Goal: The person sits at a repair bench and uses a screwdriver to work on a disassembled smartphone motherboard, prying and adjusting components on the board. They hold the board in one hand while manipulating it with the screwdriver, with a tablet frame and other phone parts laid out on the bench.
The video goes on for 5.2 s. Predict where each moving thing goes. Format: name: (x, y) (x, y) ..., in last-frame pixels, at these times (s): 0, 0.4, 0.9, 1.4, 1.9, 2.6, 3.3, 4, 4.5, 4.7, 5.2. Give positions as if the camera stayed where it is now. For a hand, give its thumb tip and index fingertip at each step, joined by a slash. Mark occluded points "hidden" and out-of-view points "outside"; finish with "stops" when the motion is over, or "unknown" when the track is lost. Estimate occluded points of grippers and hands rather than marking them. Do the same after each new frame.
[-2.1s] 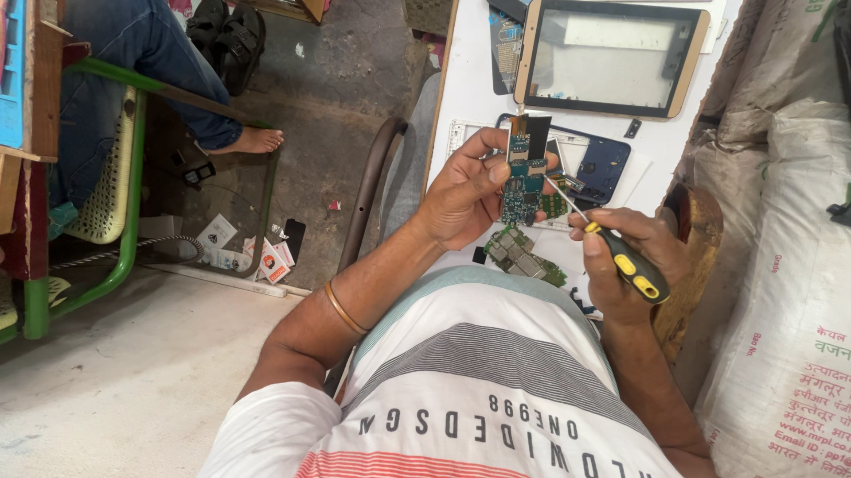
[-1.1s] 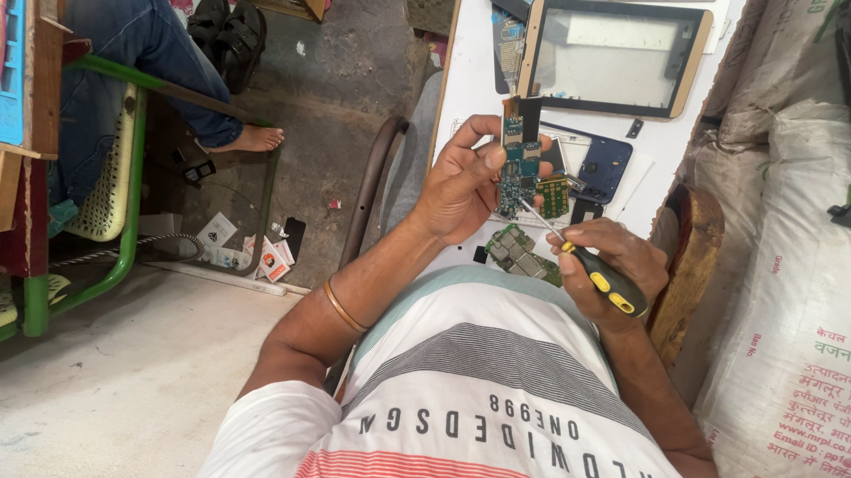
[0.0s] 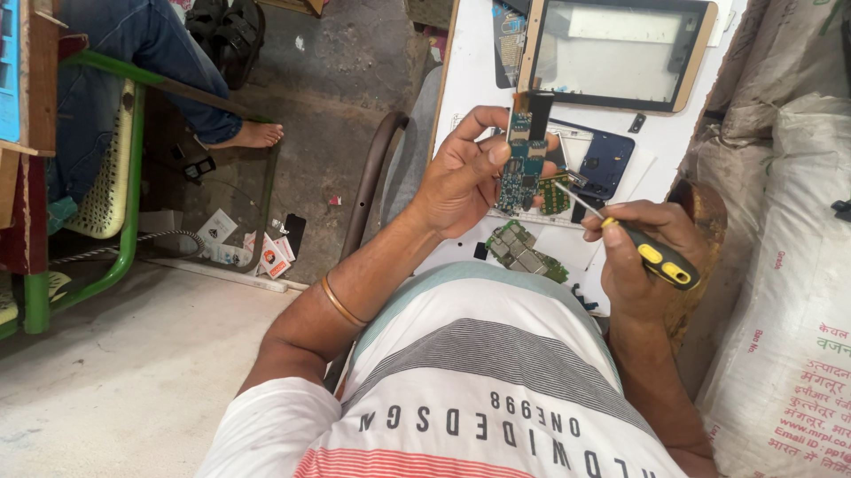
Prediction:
teal phone motherboard with small screen: (524, 154) (519, 135) (537, 155) (540, 160) (541, 161) (542, 161) (568, 199) (576, 198) (580, 197) (578, 196) (552, 198)
black and yellow screwdriver: (634, 240) (621, 235) (594, 237) (587, 239) (583, 245) (588, 249) (645, 221) (634, 219) stops
left hand: (501, 146)/(514, 120) (493, 126)/(508, 101) (518, 144)/(522, 137) (524, 152)/(526, 147) (524, 153)/(530, 138) (522, 156)/(527, 136) (551, 214)/(562, 188) (561, 234)/(571, 197) (564, 236)/(570, 202) (563, 230)/(568, 207) (539, 196)/(547, 190)
right hand: (613, 225)/(622, 213) (581, 216)/(603, 206) (549, 209)/(575, 210) (544, 216)/(565, 216) (538, 221)/(566, 223) (542, 225)/(577, 227) (610, 202)/(635, 196) (586, 212)/(624, 191) (591, 207)/(627, 189) stops

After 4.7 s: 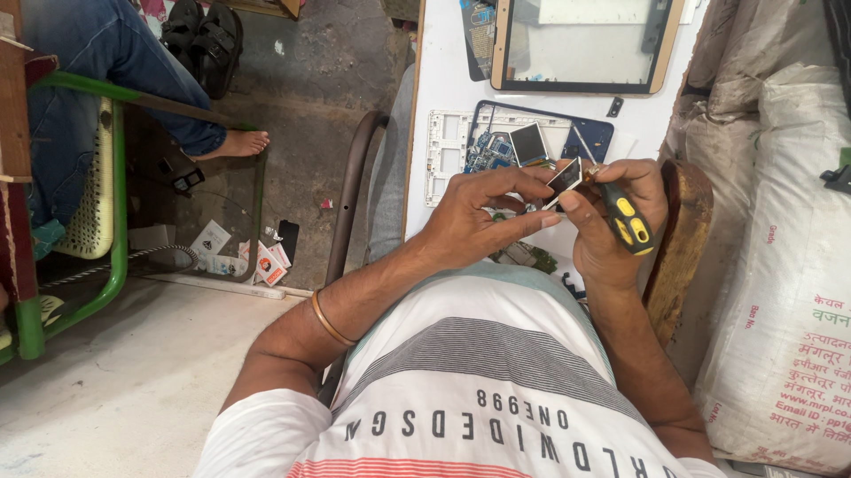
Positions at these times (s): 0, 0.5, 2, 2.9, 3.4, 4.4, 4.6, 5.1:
teal phone motherboard with small screen: (560, 186) (535, 190) (549, 203) (553, 193) (560, 186) (515, 152) (517, 150) (514, 145)
black and yellow screwdriver: (617, 203) (616, 203) (631, 208) (614, 209) (611, 209) (598, 232) (583, 231) (615, 210)
left hand: (546, 221)/(551, 197) (521, 188)/(530, 181) (527, 203)/(530, 202) (536, 213)/(533, 206) (542, 222)/(543, 203) (494, 151)/(507, 141) (495, 153)/(508, 142) (490, 153)/(499, 96)
right hand: (569, 197)/(606, 177) (570, 193)/(602, 178) (588, 194)/(618, 184) (568, 202)/(602, 181) (559, 200)/(598, 180) (569, 221)/(586, 201) (549, 220)/(572, 204) (582, 194)/(599, 181)

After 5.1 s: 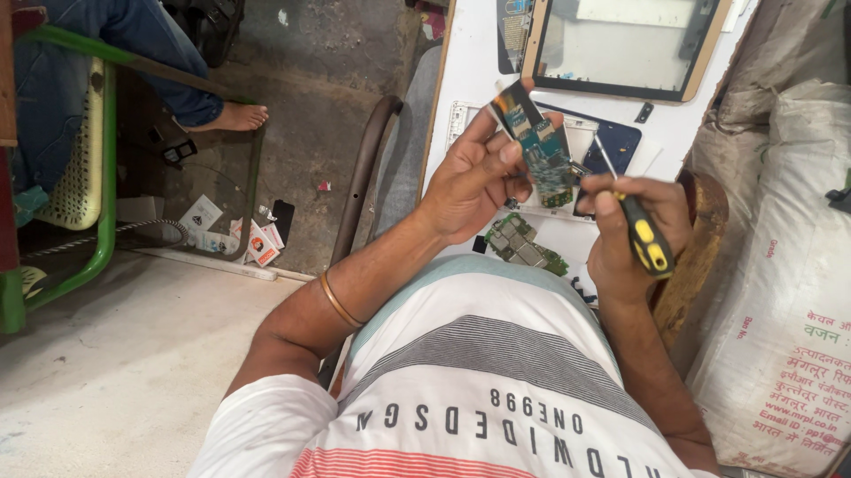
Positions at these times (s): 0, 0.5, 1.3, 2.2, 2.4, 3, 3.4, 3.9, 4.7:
teal phone motherboard with small screen: (537, 143) (551, 158) (552, 164) (552, 188) (554, 196) (550, 199) stops
black and yellow screwdriver: (634, 218) (636, 213) (627, 218) (625, 213) (613, 215) (610, 217) (605, 223) stops
left hand: (513, 151)/(525, 90) (531, 174)/(542, 111) (535, 177)/(543, 129) (539, 190)/(551, 155) (545, 200)/(562, 162) (538, 177)/(545, 155) (538, 179)/(541, 166) (533, 172)/(536, 166) (533, 173)/(537, 160)
right hand: (602, 199)/(621, 187) (605, 192)/(618, 179) (587, 190)/(610, 183) (587, 195)/(609, 183) (571, 199)/(597, 184) (562, 203)/(589, 189) (560, 202)/(587, 192) stops

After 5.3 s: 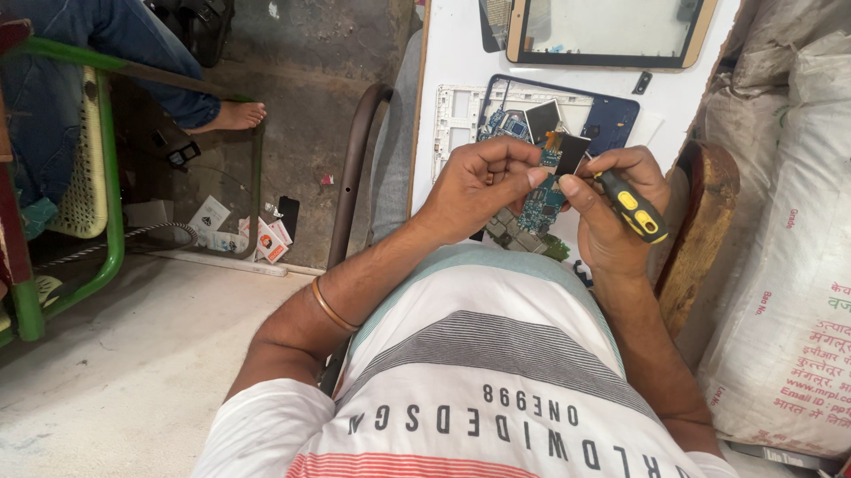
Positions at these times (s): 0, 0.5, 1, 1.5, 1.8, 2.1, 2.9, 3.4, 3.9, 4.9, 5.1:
teal phone motherboard with small screen: (551, 181) (545, 171) (546, 170) (547, 169) (544, 167) (534, 151) stops
black and yellow screwdriver: (621, 195) (617, 193) (618, 191) (618, 191) (618, 188) (641, 194) (591, 236) (588, 238) (591, 236) (594, 228) (604, 225)
left hand: (536, 177)/(542, 169) (526, 159)/(535, 153) (528, 158)/(534, 153) (527, 159)/(536, 153) (524, 156)/(532, 149) (516, 142)/(522, 134) stops
right hand: (570, 182)/(594, 167) (570, 179)/(593, 164) (570, 178)/(592, 162) (572, 179)/(593, 163) (577, 171)/(597, 150) (601, 196)/(630, 137) (535, 238)/(563, 198) (543, 216)/(559, 200) (540, 219)/(560, 198) (550, 212)/(562, 192) (561, 204)/(572, 188)

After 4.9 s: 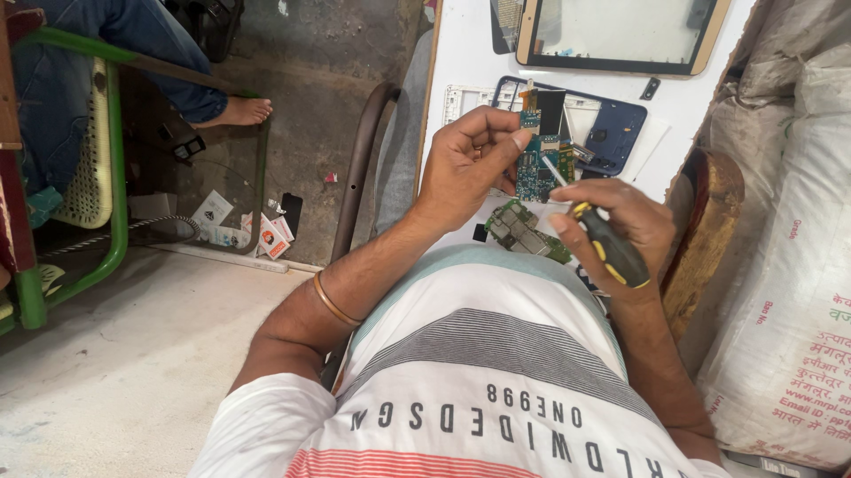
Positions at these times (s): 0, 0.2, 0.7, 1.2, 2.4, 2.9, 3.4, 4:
teal phone motherboard with small screen: (540, 145) (543, 147) (548, 157) (553, 164) (536, 140) (520, 118) stops
black and yellow screwdriver: (598, 232) (609, 229) (625, 227) (620, 223) (600, 240) (650, 228) (628, 231) (626, 251)
left hand: (522, 139)/(527, 133) (523, 141)/(530, 133) (531, 154)/(535, 140) (537, 162)/(541, 152) (519, 134)/(522, 125) (502, 112)/(506, 105) (504, 117)/(505, 107) (500, 124)/(490, 126)
right hand: (555, 214)/(568, 196) (567, 207)/(578, 192) (582, 202)/(590, 190) (579, 206)/(590, 186) (559, 218)/(567, 199) (599, 216)/(616, 200) (593, 222)/(607, 200) (573, 236)/(594, 199)

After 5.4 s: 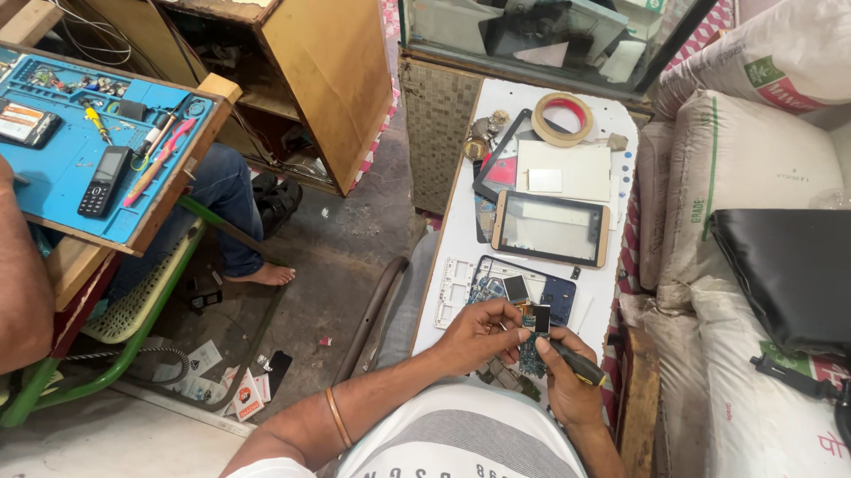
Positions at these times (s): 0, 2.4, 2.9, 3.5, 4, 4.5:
teal phone motherboard with small screen: (533, 337) (533, 345) (539, 329) (520, 328) (511, 316) (506, 313)
black and yellow screwdriver: (569, 357) (567, 362) (574, 348) (553, 343) (590, 360) (586, 350)
right hand: (543, 344)/(538, 337) (539, 345)/(537, 344) (545, 330)/(543, 329) (525, 329)/(522, 331) (575, 340)/(565, 329) (586, 341)/(573, 343)

